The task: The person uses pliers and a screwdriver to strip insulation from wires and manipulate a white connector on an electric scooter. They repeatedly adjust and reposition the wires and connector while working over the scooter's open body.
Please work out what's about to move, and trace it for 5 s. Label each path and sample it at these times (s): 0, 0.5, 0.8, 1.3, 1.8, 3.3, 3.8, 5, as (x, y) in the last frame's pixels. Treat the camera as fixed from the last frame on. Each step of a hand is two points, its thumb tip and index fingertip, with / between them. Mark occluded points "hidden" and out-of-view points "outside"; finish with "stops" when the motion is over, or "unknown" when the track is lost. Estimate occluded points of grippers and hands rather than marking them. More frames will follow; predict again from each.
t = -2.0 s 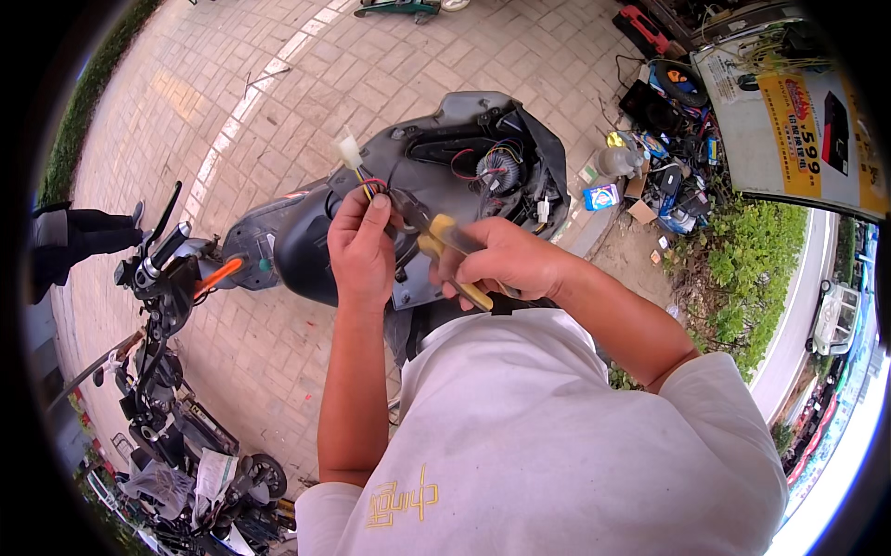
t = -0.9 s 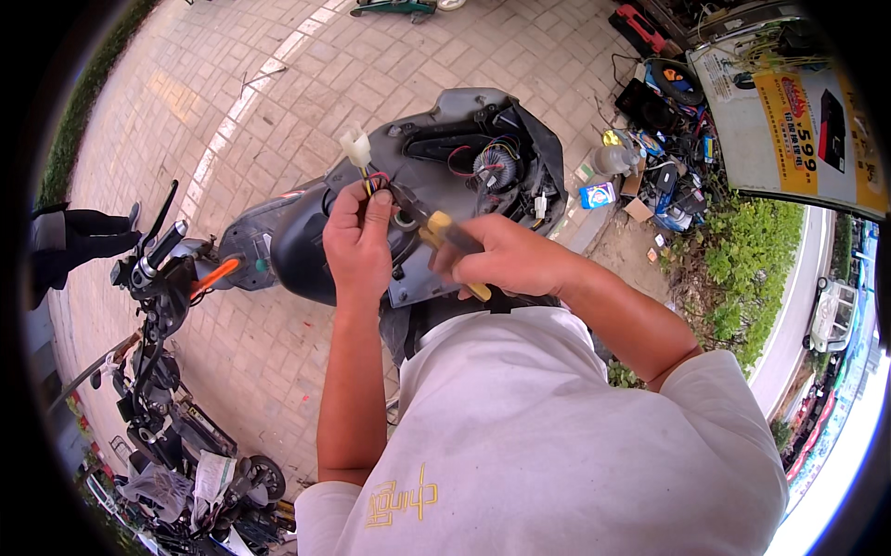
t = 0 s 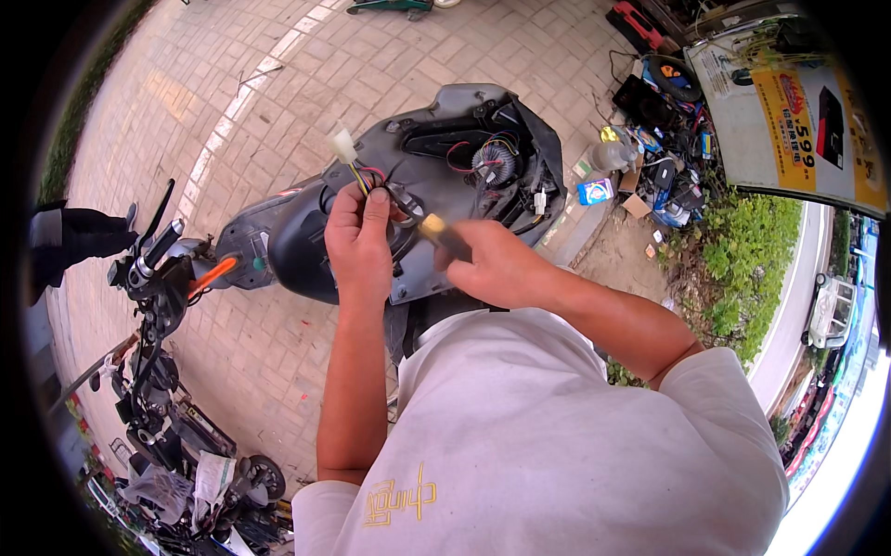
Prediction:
yellow and black pliers: (433, 228) (434, 223) (436, 221) (438, 217) (487, 170) (409, 142) (430, 124) (450, 155)
white connector with coloured wires: (351, 158) (357, 153) (365, 154) (368, 148) (374, 148) (379, 164) (359, 153) (371, 156)
left hand: (378, 191)/(384, 185) (378, 187)/(383, 178) (382, 187)/(384, 179) (390, 187)/(389, 187) (391, 183)/(398, 195) (390, 200)/(396, 191) (373, 189)/(360, 183) (393, 203)/(392, 195)
right hand: (458, 267)/(449, 265) (455, 267)/(451, 272) (456, 270)/(454, 274) (466, 254)/(463, 235) (492, 214)/(491, 201) (398, 186)/(408, 169) (413, 161)/(418, 161) (442, 202)/(434, 186)

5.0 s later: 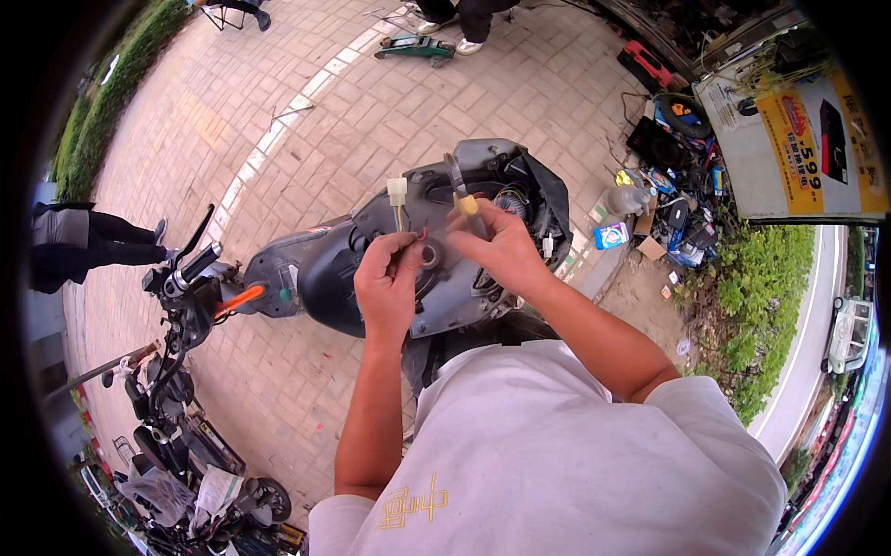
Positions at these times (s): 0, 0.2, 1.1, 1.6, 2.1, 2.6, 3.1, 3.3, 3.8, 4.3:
yellow and black pliers: (466, 206) (472, 246) (480, 258) (478, 257) (490, 251) (492, 245) (489, 252) (489, 257) (492, 264) (493, 268)
white connector with coloured wires: (398, 204) (393, 205) (405, 206) (412, 207) (422, 209) (428, 207) (436, 211) (440, 214) (448, 217) (449, 218)
left hand: (416, 247)/(415, 239) (410, 248)/(410, 240) (413, 251)/(413, 242) (418, 253)/(419, 243) (420, 258)/(405, 249) (421, 256)/(408, 247) (429, 255)/(413, 250) (429, 261)/(414, 250) stops
right hand: (459, 246)/(452, 233) (494, 272)/(470, 256) (507, 282)/(477, 269) (506, 279)/(477, 267) (516, 279)/(488, 268) (521, 272)/(491, 260) (520, 277)/(492, 265) (520, 278)/(494, 265) (525, 286)/(499, 273) (521, 291)/(501, 275)

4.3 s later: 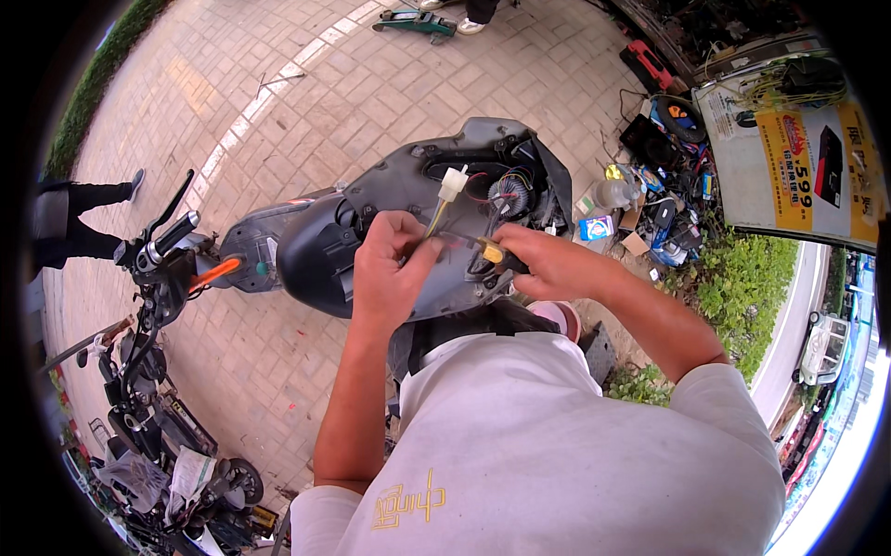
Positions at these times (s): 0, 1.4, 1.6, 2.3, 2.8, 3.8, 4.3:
yellow and black pliers: (493, 253) hidden (593, 261) (427, 220) (439, 201) (444, 219) (442, 218)
white connector with coloured wires: (448, 196) (540, 184) (510, 184) (390, 207) (378, 188) (412, 216) (409, 237)
left hand: (434, 243)/(418, 231) (648, 228)/(659, 180) (503, 214)/(489, 189) (391, 255)/(391, 239) (378, 243)/(374, 227) (414, 240)/(426, 232) (414, 242)/(427, 237)
right hand: (521, 279)/(500, 261) (571, 256)/(568, 250) (569, 277)/(565, 274) (413, 256)/(416, 242) (409, 231)/(420, 220) (417, 243)/(432, 225) (426, 252)/(435, 225)

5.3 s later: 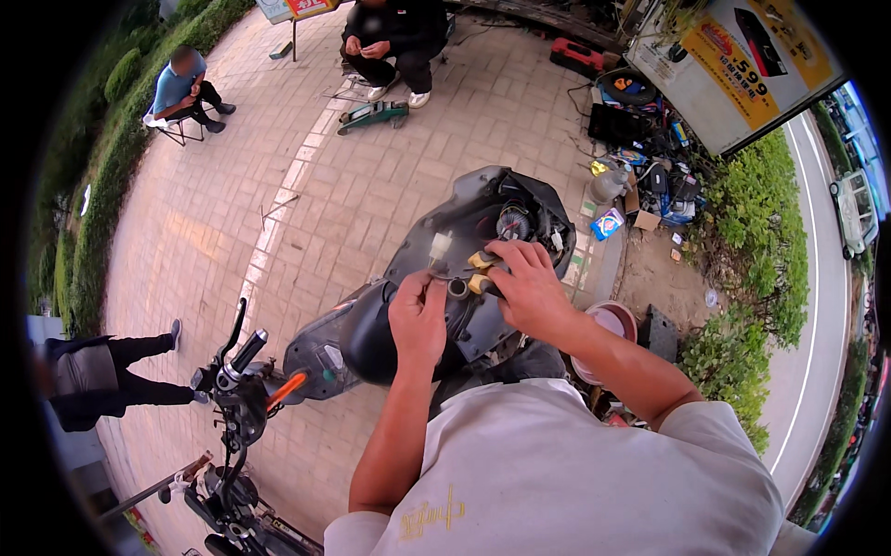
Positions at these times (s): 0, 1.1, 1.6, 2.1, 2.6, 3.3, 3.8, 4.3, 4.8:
yellow and black pliers: (479, 272) (623, 200) (507, 258) (477, 280) (476, 278) (475, 281) (492, 290) (545, 235) (521, 254)
white connector with coloured wires: (439, 253) (433, 256) (410, 258) (409, 253) (404, 252) (422, 253) (455, 262) (394, 267) (403, 270)
left hand: (438, 279)/(440, 279) (439, 287)/(445, 275) (429, 284)/(411, 269) (427, 282)/(425, 267) (425, 279)/(425, 268) (437, 276)/(438, 271) (448, 288)/(450, 289) (421, 292)/(416, 269) (422, 295)/(400, 272)
right hand: (505, 295)/(493, 276) (592, 221)/(586, 191) (511, 288)/(508, 275) (505, 308)/(491, 284) (500, 307)/(488, 283) (498, 310)/(492, 288) (521, 319)/(501, 314) (544, 268)/(538, 256) (477, 298)/(478, 286)

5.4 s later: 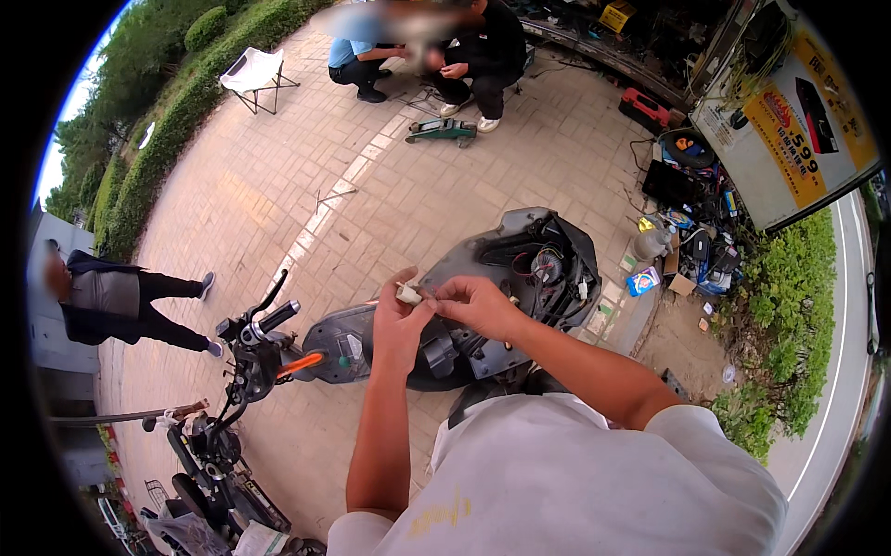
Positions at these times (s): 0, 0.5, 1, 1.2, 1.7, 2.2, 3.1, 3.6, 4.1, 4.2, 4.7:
left hand: (429, 300)/(415, 272) (415, 306)/(392, 274) (418, 299)/(417, 291) (420, 296)/(419, 289) (419, 289)/(420, 279) (414, 289)/(415, 284) (415, 303)/(419, 300) (415, 293)/(423, 288) (413, 289)/(413, 278) stops
right hand: (433, 305)/(434, 303) (425, 310)/(424, 304) (432, 297)/(435, 293) (433, 293)/(438, 290) (434, 283)/(433, 288) (428, 287)/(428, 288) (427, 301)/(428, 299) (432, 295)/(433, 292) (431, 291)/(430, 285) (432, 289)/(430, 285) (436, 292)/(436, 288)

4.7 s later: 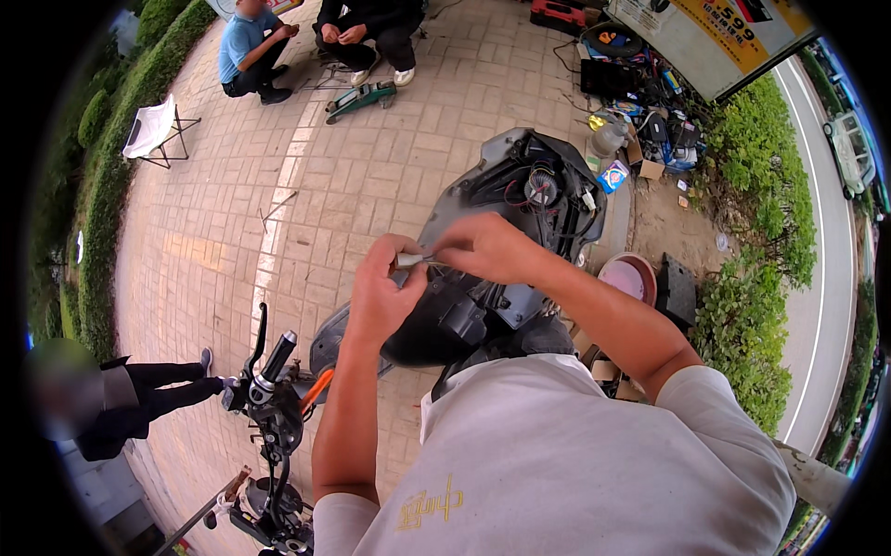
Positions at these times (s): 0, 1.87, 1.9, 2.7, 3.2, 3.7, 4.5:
white connector with coloured wires: (414, 260) (423, 247) (423, 246) (431, 260) (426, 260) (421, 273) (446, 264)
left hand: (418, 266)/(415, 252) (432, 264)/(431, 258) (433, 263)/(431, 259) (428, 263)/(430, 254) (418, 254)/(417, 243) (427, 273)/(421, 254) (436, 272)/(439, 258)

